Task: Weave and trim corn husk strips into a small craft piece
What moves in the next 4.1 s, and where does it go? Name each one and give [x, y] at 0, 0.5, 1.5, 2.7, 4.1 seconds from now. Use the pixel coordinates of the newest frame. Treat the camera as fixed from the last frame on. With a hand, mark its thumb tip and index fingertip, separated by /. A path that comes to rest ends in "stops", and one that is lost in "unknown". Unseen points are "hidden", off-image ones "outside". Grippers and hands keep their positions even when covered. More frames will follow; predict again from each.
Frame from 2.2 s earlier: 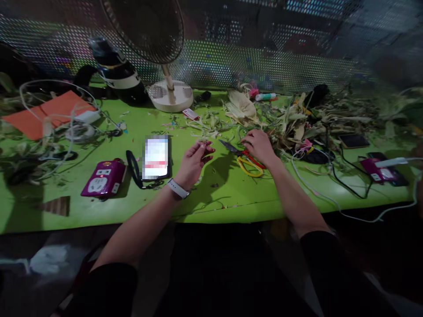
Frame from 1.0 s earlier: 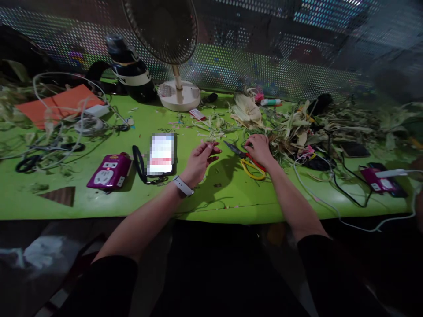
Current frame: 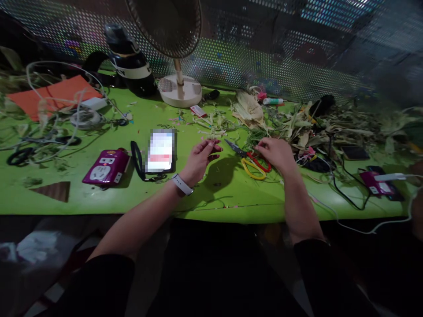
right hand: [256, 147]/[259, 150] [258, 152]/[256, 153] [257, 145]/[257, 147] [239, 149]/[235, 150] [263, 150]/[261, 139]

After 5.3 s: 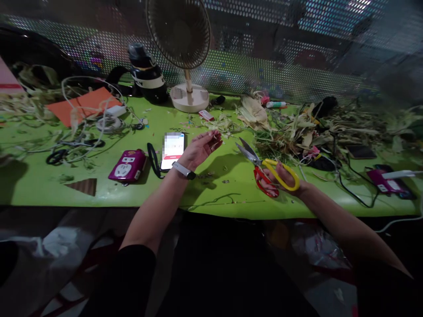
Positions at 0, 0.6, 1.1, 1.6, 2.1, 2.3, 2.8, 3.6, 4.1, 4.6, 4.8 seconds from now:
red and yellow handled scissors: [263, 167] [259, 162] [249, 163] [251, 170] stops
small woven corn husk piece: [219, 134] [220, 135] [223, 138] [230, 150] [229, 148] [231, 152] [229, 155] [232, 152] [239, 157] [242, 163] [251, 177]
left hand: [213, 134]/[215, 133] [213, 134]/[215, 134] [217, 138]/[218, 138] [228, 147]/[227, 150] [228, 148]/[227, 151] [229, 150]/[228, 153] [233, 155]/[230, 158] [233, 154]/[229, 158] [235, 162]/[231, 166] [238, 167]/[237, 172] [244, 182]/[240, 188]
right hand: [276, 165]/[259, 182] [267, 155]/[254, 174] [251, 166]/[257, 166] [234, 151]/[234, 154] [236, 154]/[232, 155] [235, 154]/[233, 152] [232, 162]/[228, 155] [236, 159]/[234, 157] [247, 156]/[242, 157] [247, 154]/[245, 156] [245, 162]/[246, 163]

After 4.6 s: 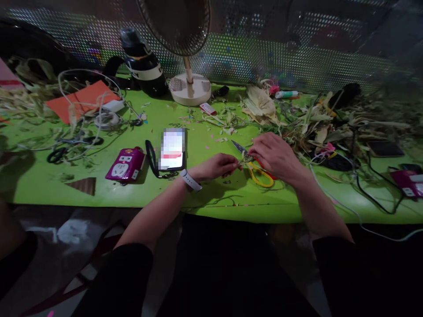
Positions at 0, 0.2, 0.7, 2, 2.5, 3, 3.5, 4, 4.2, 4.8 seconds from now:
small woven corn husk piece: [245, 162] [255, 179] [234, 148] [235, 142] [236, 147] [244, 151] [232, 144] stops
left hand: [240, 167]/[240, 172] [246, 185]/[242, 191] [232, 149]/[227, 154] [234, 144]/[230, 151] [228, 154]/[236, 152] [235, 153]/[240, 155] [229, 146]/[229, 147] [227, 143]/[228, 143] [230, 146]/[231, 145] [230, 146]/[232, 146]
right hand: [250, 153]/[249, 155] [248, 162]/[249, 163] [236, 159]/[239, 160] [238, 153]/[239, 155] [239, 153]/[238, 157] [241, 150]/[244, 152] [231, 149]/[233, 153] [235, 151]/[239, 145] [231, 151]/[236, 148] [233, 149]/[235, 153]

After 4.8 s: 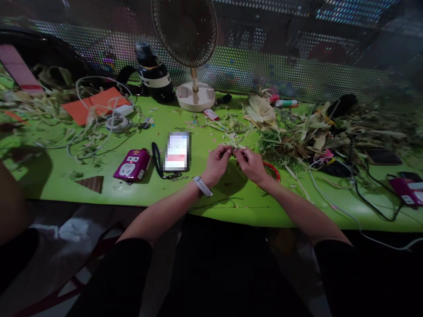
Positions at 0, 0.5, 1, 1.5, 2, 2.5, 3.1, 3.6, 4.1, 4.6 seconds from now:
small woven corn husk piece: [234, 147] [235, 149] [239, 158] [238, 158] [241, 159] [240, 157] [234, 160] [233, 165] stops
left hand: [232, 150]/[234, 150] [235, 152]/[236, 154] [241, 158]/[237, 163] [239, 159]/[236, 159] [243, 160]/[240, 155] [237, 163]/[239, 160] [229, 169]/[234, 167] [228, 172]/[231, 170] [227, 172]/[233, 173] [227, 169]/[230, 167]
right hand: [235, 152]/[236, 157] [238, 153]/[238, 155] [240, 153]/[238, 153] [240, 154]/[239, 156] [243, 150]/[241, 152] [240, 154]/[239, 156] [235, 162]/[235, 164] [235, 165]/[235, 168] stops

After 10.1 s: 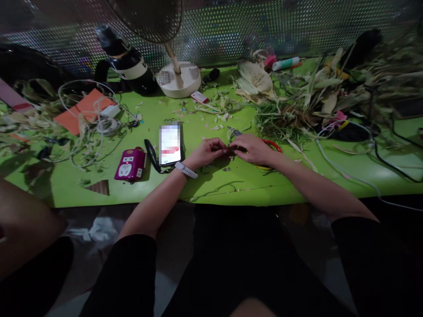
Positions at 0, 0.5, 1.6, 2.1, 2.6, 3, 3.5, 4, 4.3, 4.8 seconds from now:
right hand: [234, 152]/[228, 150] [232, 152]/[227, 150] [233, 154]/[232, 155] [232, 156]/[231, 157] [234, 157]/[233, 157] [230, 156]/[232, 153] [232, 154]/[233, 155] [232, 158]/[233, 158] [232, 159]/[233, 158] [233, 150]/[226, 144]

